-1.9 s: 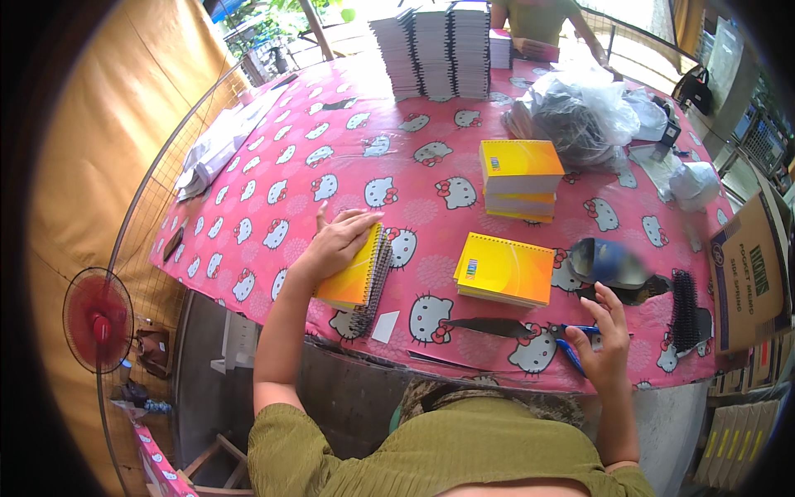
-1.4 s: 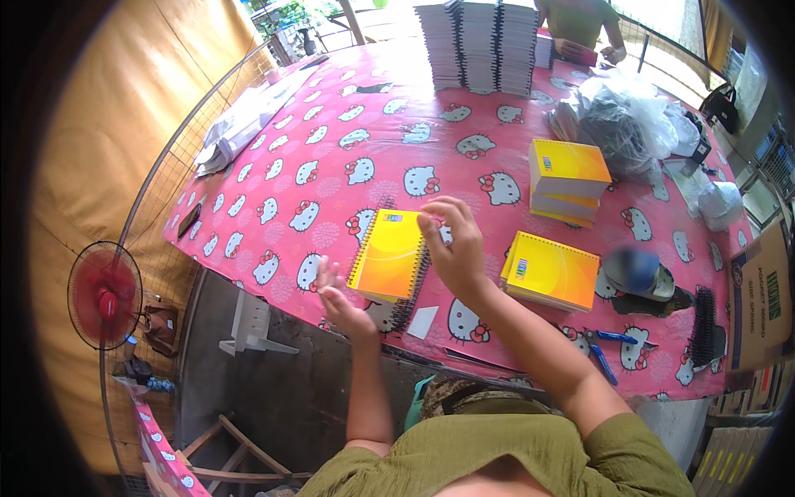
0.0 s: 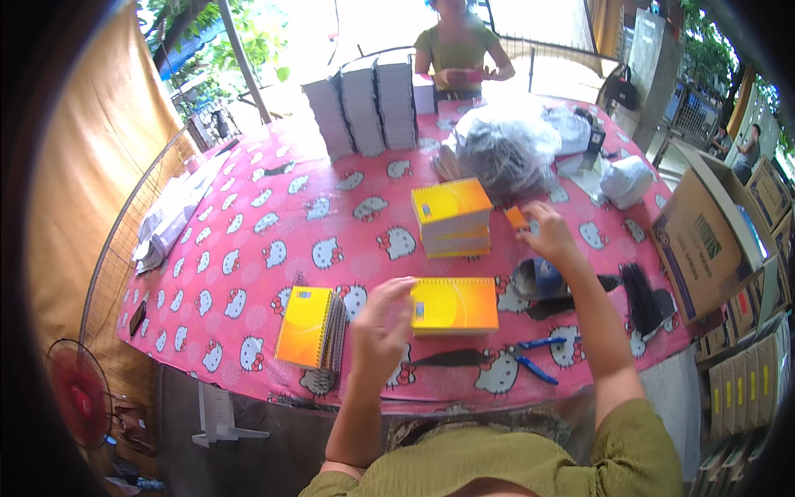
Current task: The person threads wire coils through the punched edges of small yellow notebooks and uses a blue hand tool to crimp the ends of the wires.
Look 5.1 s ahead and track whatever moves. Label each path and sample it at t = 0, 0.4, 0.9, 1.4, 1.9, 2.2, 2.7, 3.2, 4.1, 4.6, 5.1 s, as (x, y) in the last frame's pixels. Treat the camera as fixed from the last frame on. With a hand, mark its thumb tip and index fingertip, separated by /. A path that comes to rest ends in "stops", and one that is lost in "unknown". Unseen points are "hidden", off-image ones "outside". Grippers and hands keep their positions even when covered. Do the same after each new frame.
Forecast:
blue slide sandal: (540, 278) (540, 278) (540, 278) (540, 278) (540, 278) (540, 278) (540, 278) (548, 280) (511, 281) (469, 254) (555, 267)
small yellow notebook: (455, 304) (461, 308) (459, 307) (455, 319) (452, 319) (452, 320) (455, 317) (454, 319) (470, 312) (462, 308) (467, 301)
black wire coil: hidden hidden (536, 296) (505, 313) (499, 313) (501, 315) (495, 316) (499, 321) (486, 311) (472, 298) (472, 282)
left hand: (404, 302)/(411, 285) (468, 287)/(465, 284) (471, 304)/(470, 296) (476, 322)/(475, 313) (474, 323)/(473, 309) (473, 319)/(472, 311) (478, 319)/(476, 312) (478, 321)/(470, 301) (465, 308)/(451, 277) (430, 296)/(424, 281) (436, 296)/(427, 281)
right hand: (522, 229)/(524, 213) (615, 287)/(626, 282) (551, 292)/(548, 281) (502, 317)/(502, 309) (493, 324)/(502, 302) (495, 319)/(503, 306) (494, 317)/(502, 311) (559, 300)/(569, 275) (511, 298)/(506, 261) (495, 262)/(486, 230) (572, 288)/(581, 262)

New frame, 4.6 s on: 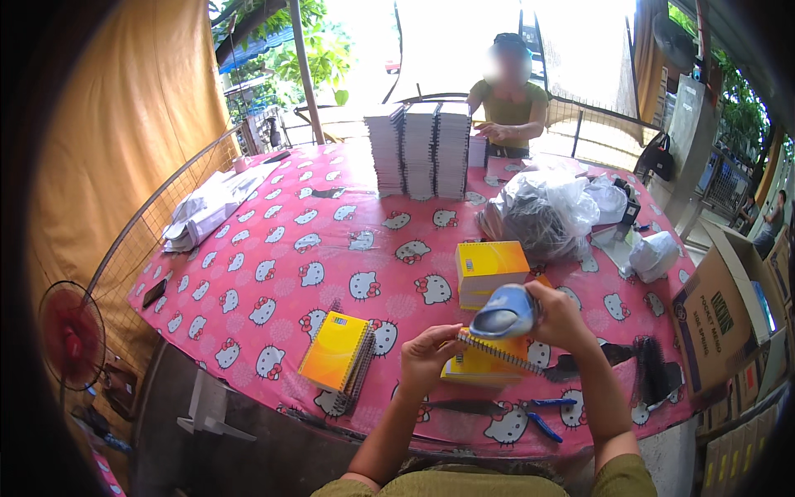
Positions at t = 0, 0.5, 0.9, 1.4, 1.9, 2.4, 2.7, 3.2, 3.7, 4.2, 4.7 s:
blue-handled pliers: (538, 413) (538, 413) (538, 413) (526, 399) (507, 403) (525, 419) stops
blue slide sandal: (507, 313) (578, 334) stops
small yellow notebook: (489, 360) (496, 355) (501, 344) (482, 351) (482, 356) (335, 350) stops
small yellow notebook: (489, 345) (489, 345) (489, 345) (489, 345) (489, 345) (489, 345) (489, 345) (511, 344) (499, 358) (497, 353) (490, 356)
black wire coil: (501, 353) (504, 338) (507, 320) (499, 356) (499, 359) (317, 332) (311, 344) stops
left hand: (461, 345)/(459, 330) (468, 346)/(462, 331) (488, 324)/(477, 318) (488, 380)/(480, 372) (477, 386)/(480, 378) (292, 350)/(290, 361) (296, 359)/(288, 355) (402, 358)/(375, 325) (496, 354)/(494, 335) (501, 351)/(503, 343) (505, 357)/(502, 345)
right hand: (525, 323)/(523, 292) (589, 356)/(601, 333) (530, 432)/(560, 398) (517, 418)/(532, 388) (508, 415)/(503, 403) (523, 432)/(538, 407) (590, 366)/(604, 351) (533, 340)/(542, 337) (491, 364)/(509, 349) (644, 356)/(650, 353) (546, 350)/(545, 338)

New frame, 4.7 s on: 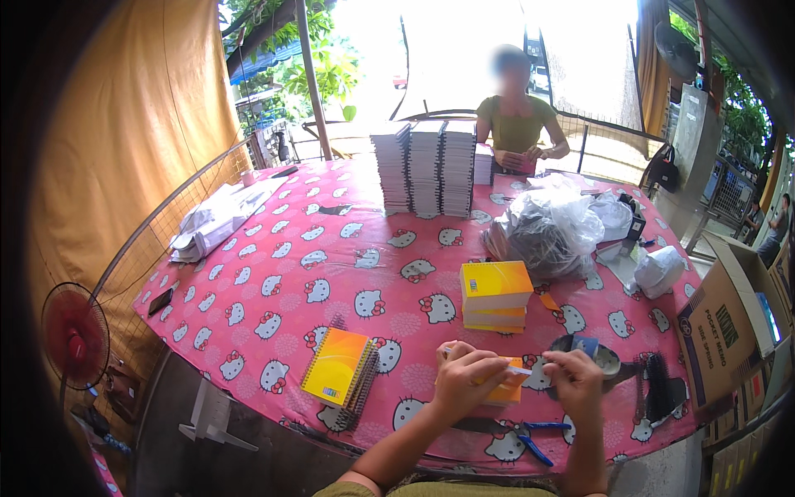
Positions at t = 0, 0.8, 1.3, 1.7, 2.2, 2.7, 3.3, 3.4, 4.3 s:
blue slide sandal: (586, 355) (586, 355) (586, 355) (586, 355) (581, 354) (547, 348) (527, 337) (514, 328) (596, 375)
small yellow notebook: (491, 375) (488, 383) (489, 380) (488, 381) (497, 377) (508, 375) (495, 378) (493, 376) (484, 371)
black wire coil: (551, 367) (535, 382) (532, 377) (529, 378) (538, 381) (528, 372) (506, 362) (501, 362) (497, 378)
left hand: (508, 374)/(505, 363) (509, 382)/(504, 372) (505, 375)/(496, 370) (502, 375)/(495, 368) (507, 379)/(506, 366) (509, 376)/(503, 354) (474, 362)/(463, 336) (469, 361)/(461, 337) (486, 402)/(479, 396)
right hand: (549, 368)/(549, 355) (528, 388)/(529, 376) (522, 382)/(534, 369) (520, 381)/(529, 374) (585, 371)/(601, 352) (561, 365)/(560, 343) (525, 353)/(529, 326) (521, 346)/(526, 319) (528, 445)/(541, 417)

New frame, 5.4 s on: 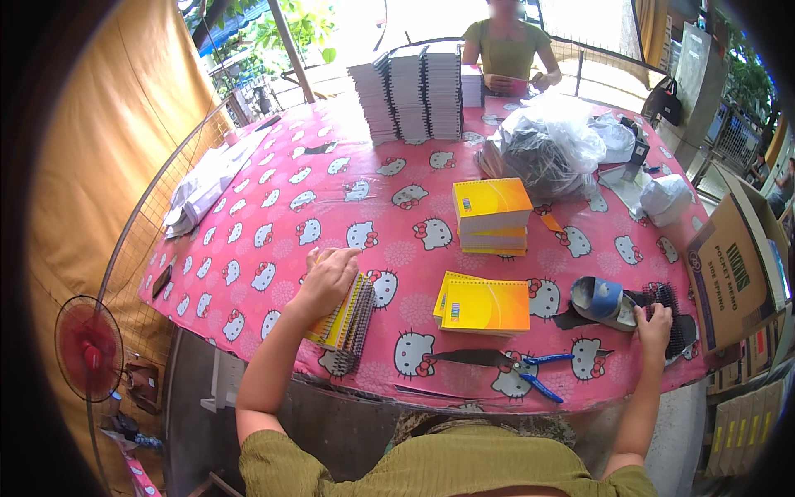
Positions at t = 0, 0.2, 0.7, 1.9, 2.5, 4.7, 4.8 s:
small yellow notebook: (333, 311) (328, 302) (368, 315) (323, 284) (327, 304) stops
black wire coil: hidden hidden hidden (362, 294) (346, 310) stops
left hand: (354, 262)/(358, 250) (366, 267)/(358, 249) (459, 295)/(453, 264) (280, 331)/(301, 301) (266, 325)/(263, 310) (514, 293)/(505, 277) (514, 294)/(504, 279)
right hand: (641, 309)/(654, 308) (642, 304)/(651, 309) (660, 305)/(665, 297) (341, 283)/(349, 238) (443, 280)/(454, 246) (548, 300)/(552, 288) (548, 301)/(551, 287)

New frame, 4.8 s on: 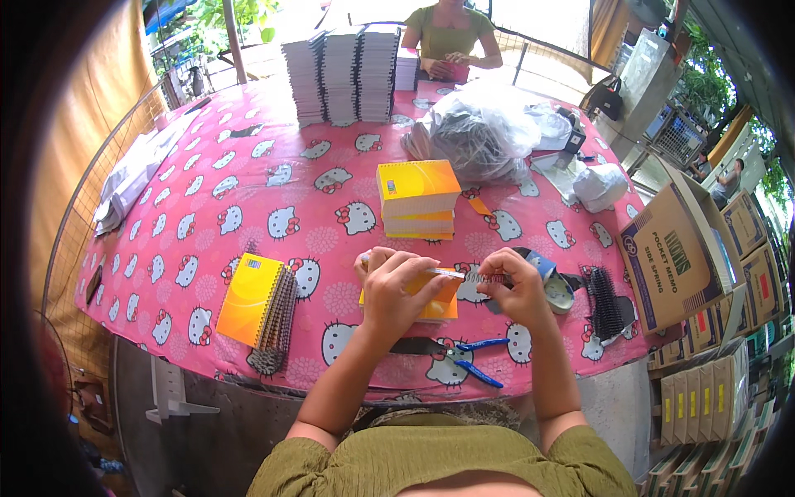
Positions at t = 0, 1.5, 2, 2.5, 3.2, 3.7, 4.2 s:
blue-handled pliers: (470, 357) (470, 357) (470, 357) (470, 357) (470, 357) (470, 357) (458, 340)
blue slide sandal: (547, 278) (547, 278) (534, 277) (530, 264) (449, 241) (532, 278) (537, 279)
small yellow notebook: (420, 281) (416, 286) (417, 289) (423, 289) (418, 293) (411, 262) (408, 289)
black wire coil: (487, 278) (452, 285) (454, 293) (450, 285) (422, 277) (413, 259) (429, 295)
left hand: (444, 280)/(433, 265) (438, 288)/(432, 277) (436, 294)/(431, 276) (437, 292)/(427, 273) (395, 275)/(379, 244) (396, 282)/(382, 274) (424, 322)/(414, 318)
right hand: (480, 286)/(482, 272) (451, 284)/(461, 276) (546, 265)/(559, 260) (506, 272)/(506, 250) (461, 252)/(457, 226) (536, 302)/(557, 277) (459, 359)/(466, 325)

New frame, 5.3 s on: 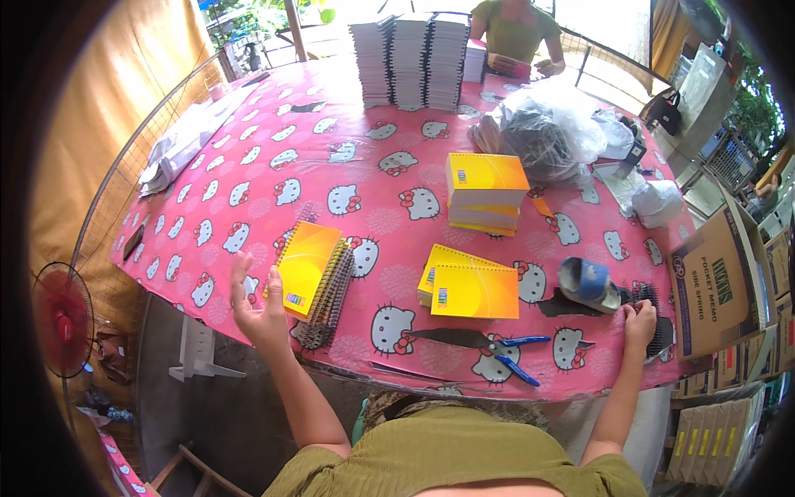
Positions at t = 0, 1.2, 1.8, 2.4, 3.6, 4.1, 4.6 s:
blue slide sandal: (590, 285) (590, 285) (590, 285) (590, 285) (621, 266) (575, 241) (498, 231)
small yellow notebook: (476, 292) (477, 278) (474, 270) (471, 270) (477, 280) (485, 276) (474, 280)
black wire coil: hidden (563, 294) (531, 278) (516, 273) (506, 281) (499, 268) (486, 265)
left hand: (268, 272)/(253, 260) (487, 280)/(492, 275) (491, 273)/(496, 264) (486, 273)/(485, 253) (489, 283)/(476, 262) (486, 272)/(470, 230) (444, 258)/(441, 236)
right hand: (627, 306)/(640, 304) (554, 299)/(559, 282) (527, 282)/(518, 269) (516, 272)/(521, 266) (579, 275)/(584, 253) (541, 255)/(541, 241) (518, 248)/(511, 220)

